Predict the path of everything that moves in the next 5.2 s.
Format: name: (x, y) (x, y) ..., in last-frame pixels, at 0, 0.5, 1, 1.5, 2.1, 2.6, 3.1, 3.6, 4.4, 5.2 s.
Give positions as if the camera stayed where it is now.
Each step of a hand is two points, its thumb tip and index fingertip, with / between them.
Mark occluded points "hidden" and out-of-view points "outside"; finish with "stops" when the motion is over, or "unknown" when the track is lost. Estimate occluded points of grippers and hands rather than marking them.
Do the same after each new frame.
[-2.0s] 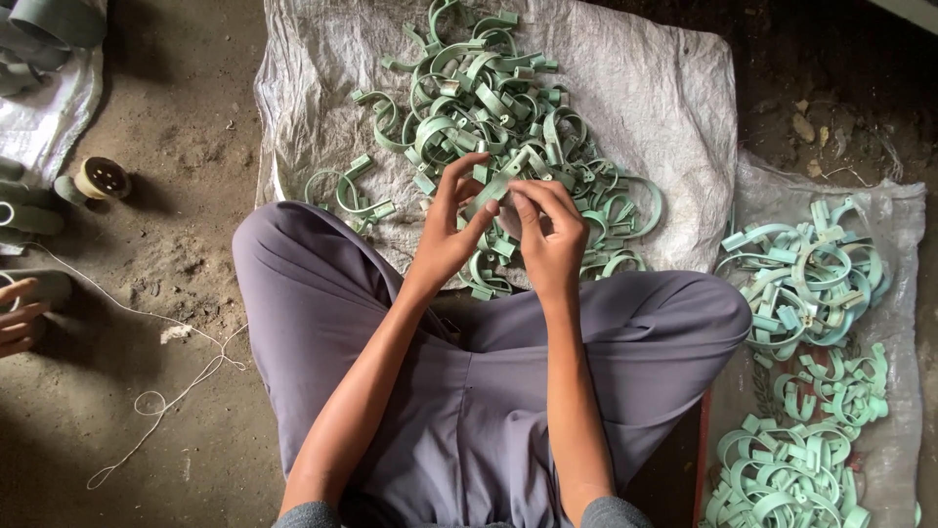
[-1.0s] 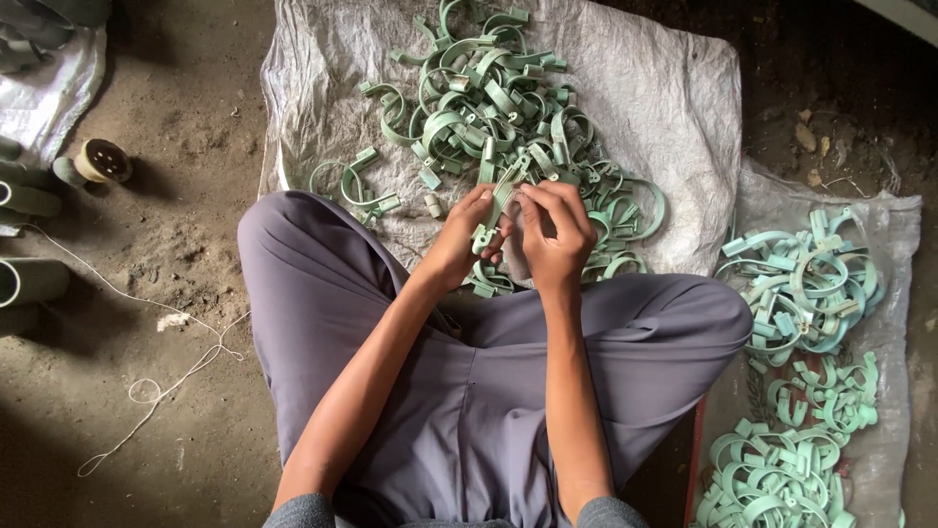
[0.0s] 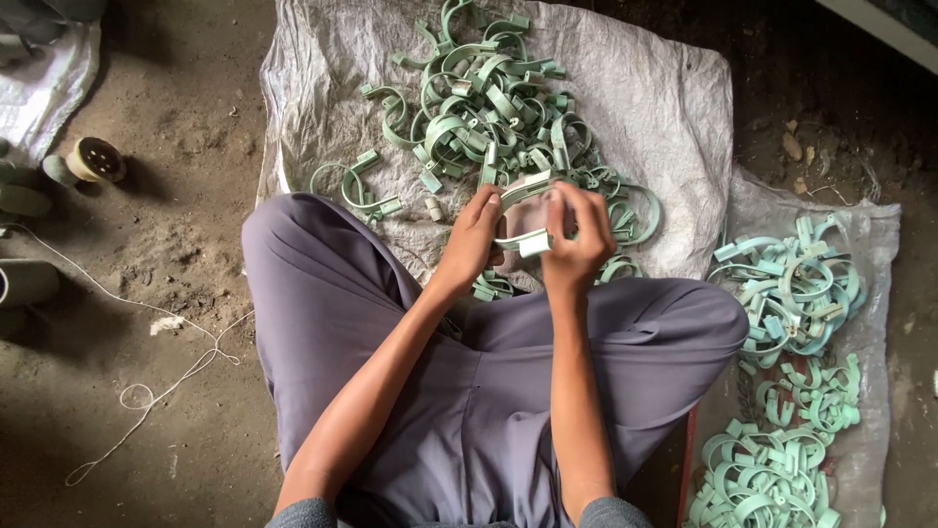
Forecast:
green C-shaped plastic pipe clamp: (516, 216) (518, 215) (521, 222) (533, 226) (519, 229) (517, 227) (528, 227) (519, 222) (530, 227) (531, 227)
pinkish-brown piece of sandpaper: (528, 227) (523, 229) (521, 236) (525, 244) (526, 239) (516, 245) (523, 242) (515, 238) (523, 233) (527, 236)
left hand: (493, 201)/(512, 206) (489, 193)/(509, 197) (498, 195)/(520, 198) (520, 209)/(531, 212) (523, 207)/(525, 215) (517, 203)/(505, 216) (519, 207)/(517, 216) (504, 200)/(511, 207) (513, 214)/(513, 217) (509, 214)/(512, 226)
right hand: (557, 191)/(556, 183) (539, 197)/(544, 193) (550, 197)/(559, 201) (549, 198)/(559, 193) (531, 204)/(539, 198) (529, 200)/(531, 194) (531, 198)/(545, 198) (502, 211)/(525, 188) (537, 193)/(535, 199) (541, 191)/(537, 206)

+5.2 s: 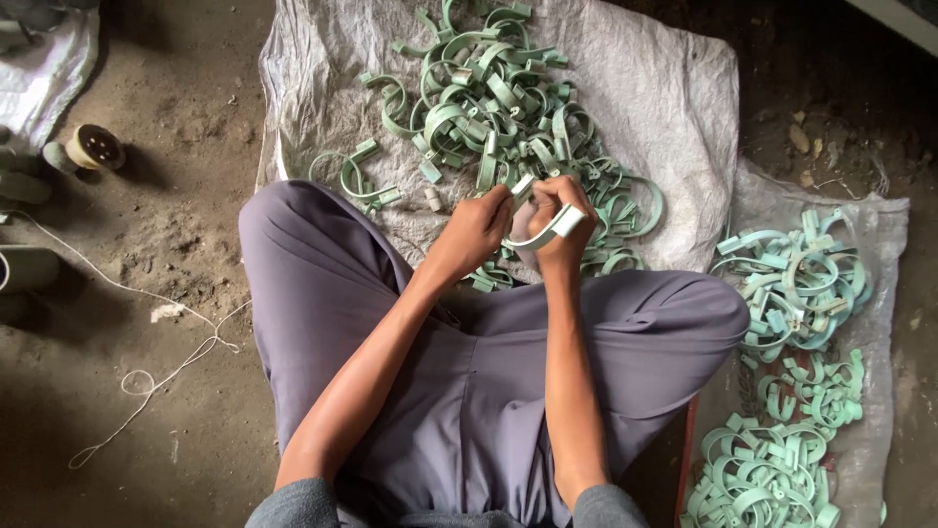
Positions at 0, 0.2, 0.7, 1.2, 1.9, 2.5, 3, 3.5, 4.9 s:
green C-shaped plastic pipe clamp: (531, 216) (530, 215) (520, 206) (519, 205) (508, 191) (493, 189) (508, 195) (516, 186) (528, 196)
pinkish-brown piece of sandpaper: (526, 224) (526, 218) (548, 208) (563, 171) (556, 177) (538, 208) (530, 220) (549, 199) (548, 206)
left hand: (508, 202)/(511, 214) (510, 202)/(509, 214) (507, 184)/(519, 184) (499, 193)/(519, 192) (484, 177)/(496, 175) (475, 158)/(491, 164) (498, 177)/(508, 196) (524, 197)/(515, 200) (510, 203)/(508, 210)
right hand: (540, 178)/(537, 193) (546, 180)/(539, 193) (576, 176)/(575, 183) (562, 187)/(557, 198) (564, 181)/(557, 184) (558, 179)/(557, 169) (550, 180)/(549, 170) (551, 184)/(546, 172) (558, 187)/(540, 189)

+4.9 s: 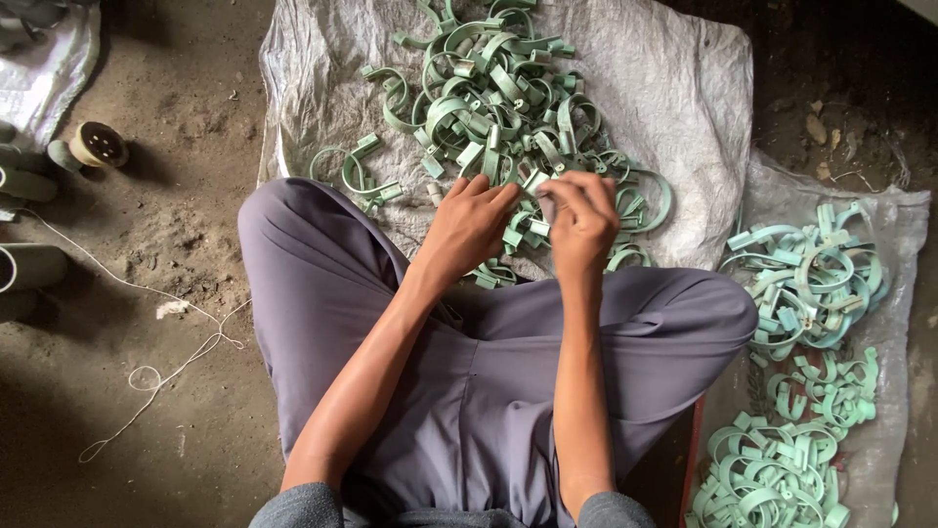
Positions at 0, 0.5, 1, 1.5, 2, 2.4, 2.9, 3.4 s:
green C-shaped plastic pipe clamp: (528, 195) (534, 195) (515, 190) (500, 175) (504, 172) (516, 182) (520, 172) (521, 172)
pinkish-brown piece of sandpaper: (548, 205) (566, 212) (551, 200) (524, 203) (543, 210) (556, 192) (545, 209) (548, 208)
left hand: (510, 202)/(508, 209) (517, 217)/(513, 213) (518, 206)/(517, 195) (505, 201)/(501, 181) (517, 203)/(511, 182) (507, 203)/(510, 199) (505, 194)/(513, 186) (503, 193)/(512, 183)
right hand: (559, 185)/(540, 188) (576, 190)/(564, 193) (593, 183)/(595, 172) (533, 187)/(517, 189) (577, 180)/(559, 176) (565, 179)/(539, 177) (564, 179)/(545, 189) (567, 183)/(568, 162)

